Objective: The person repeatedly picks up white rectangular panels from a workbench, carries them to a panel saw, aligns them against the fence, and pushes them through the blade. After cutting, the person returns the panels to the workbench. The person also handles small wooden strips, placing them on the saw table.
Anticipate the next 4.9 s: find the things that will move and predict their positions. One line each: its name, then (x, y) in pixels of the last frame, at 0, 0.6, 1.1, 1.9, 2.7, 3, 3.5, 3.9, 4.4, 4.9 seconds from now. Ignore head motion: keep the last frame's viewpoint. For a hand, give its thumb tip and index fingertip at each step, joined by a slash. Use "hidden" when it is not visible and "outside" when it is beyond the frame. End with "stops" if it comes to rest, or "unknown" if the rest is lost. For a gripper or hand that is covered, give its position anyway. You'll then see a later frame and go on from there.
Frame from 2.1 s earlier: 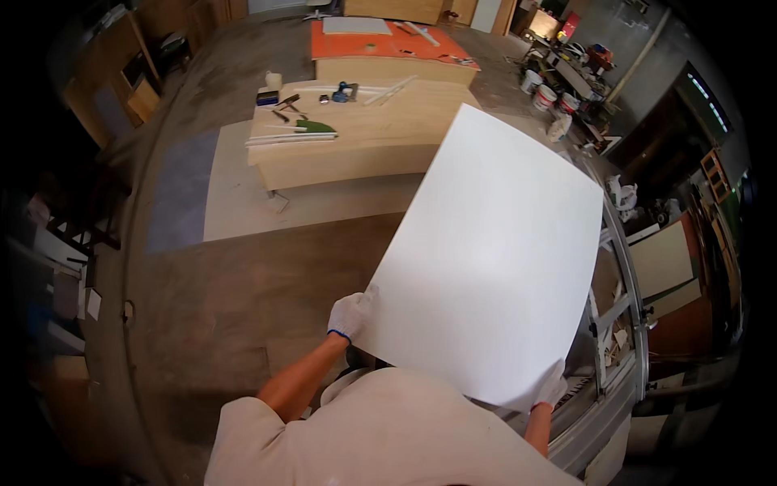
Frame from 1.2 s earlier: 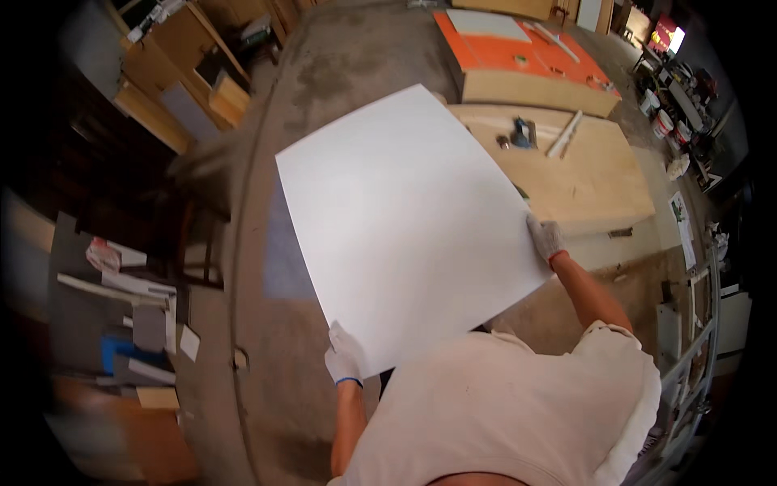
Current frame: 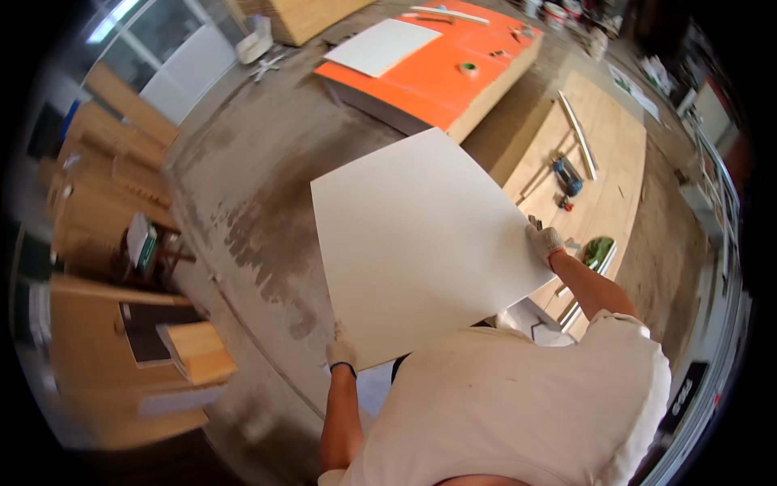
white rectangular panel: (419, 243) (433, 179) (441, 157) (464, 150) (486, 167) stops
white rectangular panel: (382, 46) (382, 46) (382, 46) (382, 46) (382, 46) (379, 45) (342, 40) (341, 49) (384, 35) (454, 118)
left hand: (337, 320)/(343, 329) (336, 137)/(327, 157) (359, 91)/(348, 107) (345, 89)/(340, 96) (329, 63)/(328, 65) (326, 65)/(324, 70) (309, 46)/(309, 59) (309, 49)/(305, 60) (318, 21)/(326, 26) (401, 46)/(412, 57)
right hand: (526, 225)/(537, 230) (497, 165)/(500, 187) (471, 137)/(474, 156) (427, 116)/(427, 128) (380, 83)/(383, 89) (379, 81)/(381, 89) (376, 58)/(366, 74) (365, 61)/(363, 77) (358, 80)/(358, 97) (373, 236)/(379, 241)

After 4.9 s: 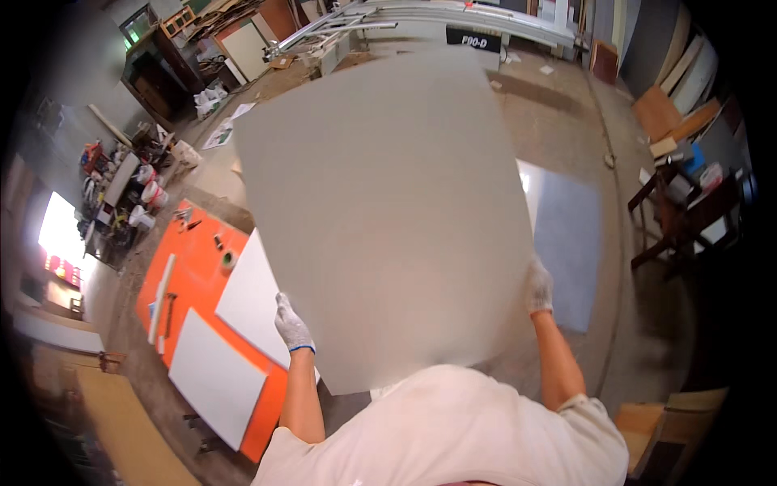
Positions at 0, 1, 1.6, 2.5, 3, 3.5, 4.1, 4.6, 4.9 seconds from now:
white rectangular panel: (388, 219) (551, 94) (538, 48) (470, 20) (438, 1) (426, 7) (407, 6) (398, 11) (390, 6)
left hand: (275, 297)/(286, 290) (485, 82)/(487, 90) (481, 51)/(476, 58) (458, 51)/(457, 55) (435, 23)/(430, 28) (419, 13)/(417, 20) (396, 11)/(399, 17) (387, 15)/(390, 20) (385, 13)/(389, 17)
right hand: (532, 258)/(523, 265) (615, 151)/(610, 169) (585, 71)/(589, 81) (524, 11)/(527, 11) (480, 1)/(481, 3) (448, 4)/(451, 10) (429, 4)/(432, 10) (415, 8)/(420, 13) (410, 0)/(412, 2)

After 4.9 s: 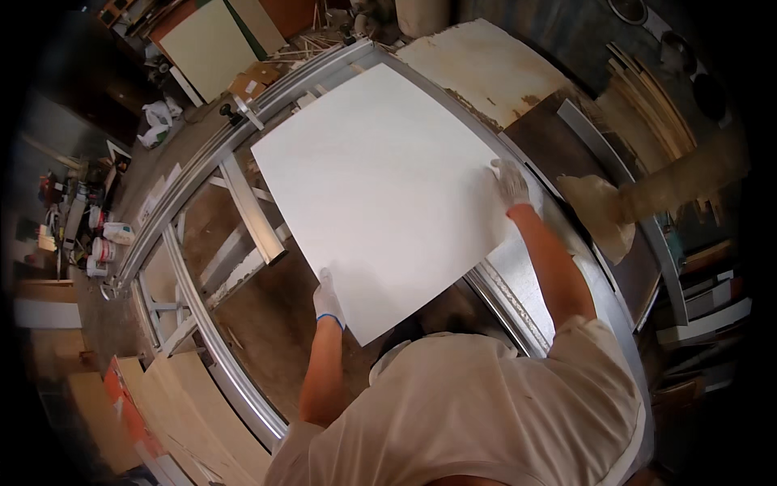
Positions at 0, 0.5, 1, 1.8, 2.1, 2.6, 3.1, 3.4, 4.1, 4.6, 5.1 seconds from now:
white rectangular panel: (382, 194) (391, 180) (390, 187) stops
metal sliding saw carriage with fence: (516, 261) (516, 261) (505, 266) (501, 264) (502, 255) (503, 257) (493, 258) (500, 255) (505, 258) (493, 265) (501, 270)
left hand: (322, 271)/(342, 273) (339, 269)/(353, 272) (348, 285)/(354, 288) (355, 293)/(361, 293) (360, 304)/(363, 303) (364, 306)/(367, 305) (363, 309)/(365, 308) (363, 308)/(365, 309) (366, 310)/(366, 312) stops
right hand: (487, 173)/(495, 170) (525, 383)/(524, 387) (534, 385)/(530, 391) (535, 385)/(532, 392) (537, 381)/(534, 388) (538, 376)/(536, 383) (535, 383)/(532, 391) (537, 381)/(534, 389) (541, 381)/(539, 390) (538, 385)/(534, 395) (543, 365)/(542, 376)

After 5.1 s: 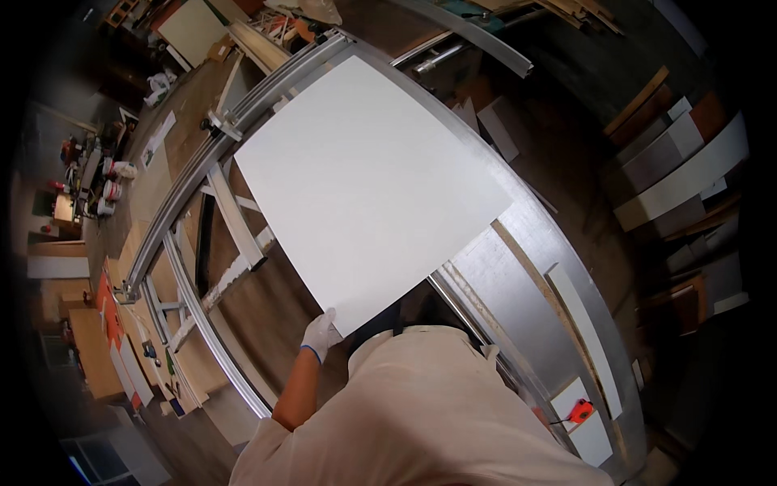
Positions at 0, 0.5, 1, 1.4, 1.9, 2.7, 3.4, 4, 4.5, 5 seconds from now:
white rectangular panel: (367, 188) (365, 187) (383, 169) (375, 157) (372, 159) (375, 153) (380, 154) (367, 144) (341, 130) (324, 130)
metal sliding saw carriage with fence: (486, 267) (482, 257) (482, 257) (482, 257) (482, 257) (468, 252) (468, 252) (465, 229) (440, 203) (411, 183)
left hand: (332, 308)/(341, 310) (301, 253)/(317, 252) (325, 228)/(335, 228) (312, 213)/(322, 216) (309, 218)/(318, 220) (286, 203)/(284, 217) (278, 195)/(282, 211) (269, 184)/(277, 201) (252, 173)/(257, 192) (240, 164)/(245, 176)
right hand: (521, 371)/(520, 381) (497, 196)/(501, 186) (513, 165)/(515, 157) (502, 152)/(504, 151) (494, 156)/(498, 156) (435, 180)/(437, 167) (434, 181)/(438, 170) (424, 161)/(427, 151) (397, 137)/(397, 124) (369, 118)/(368, 107)

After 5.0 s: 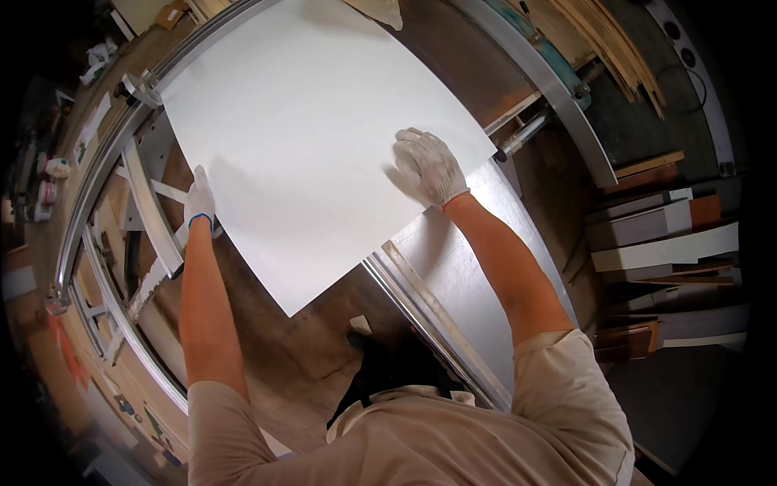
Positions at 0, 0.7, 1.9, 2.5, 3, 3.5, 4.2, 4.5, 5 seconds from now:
white rectangular panel: (316, 140) (293, 123) (260, 104) (264, 101) (249, 91) (248, 93) (259, 93) (247, 170) (136, 357)
metal sliding saw carriage with fence: (431, 253) (381, 195) (358, 166) (357, 157) (365, 161) stops
left hand: (201, 168)/(203, 179) (194, 146)/(194, 159) (185, 142)/(186, 148) (183, 139)/(192, 149) (184, 157)/(187, 162) (204, 165)/(225, 173) (209, 171)/(231, 188) (205, 280)/(237, 282) (214, 444)/(219, 434)
right hand: (399, 161)/(399, 145) (345, 113)/(350, 104) (323, 79)/(321, 68) (413, 72)/(423, 68) (406, 58)/(412, 54) (350, 55)/(367, 46) (350, 44)/(368, 45) (335, 88)/(358, 85) (175, 250)/(199, 227)

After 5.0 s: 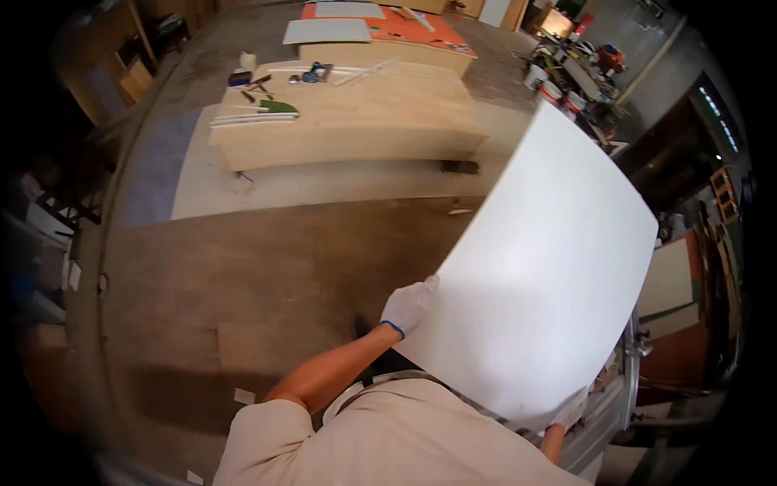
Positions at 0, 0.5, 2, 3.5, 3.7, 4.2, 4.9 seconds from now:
white rectangular panel: (546, 273) (247, 177) (145, 95) (263, 26) (280, 23) (312, 18) (316, 16)
left hand: (429, 285)/(424, 291) (171, 251)/(190, 270) (116, 124)/(118, 137) (251, 13)/(245, 20) (272, 10)/(266, 16) (290, 15)/(290, 18) (275, 9)/(271, 11)
right hand: (585, 390)/(573, 393) (355, 171)/(366, 193) (180, 77)/(188, 85) (252, 41)/(247, 51) (268, 33)/(262, 44) (265, 37)/(262, 42) (273, 19)/(269, 22)

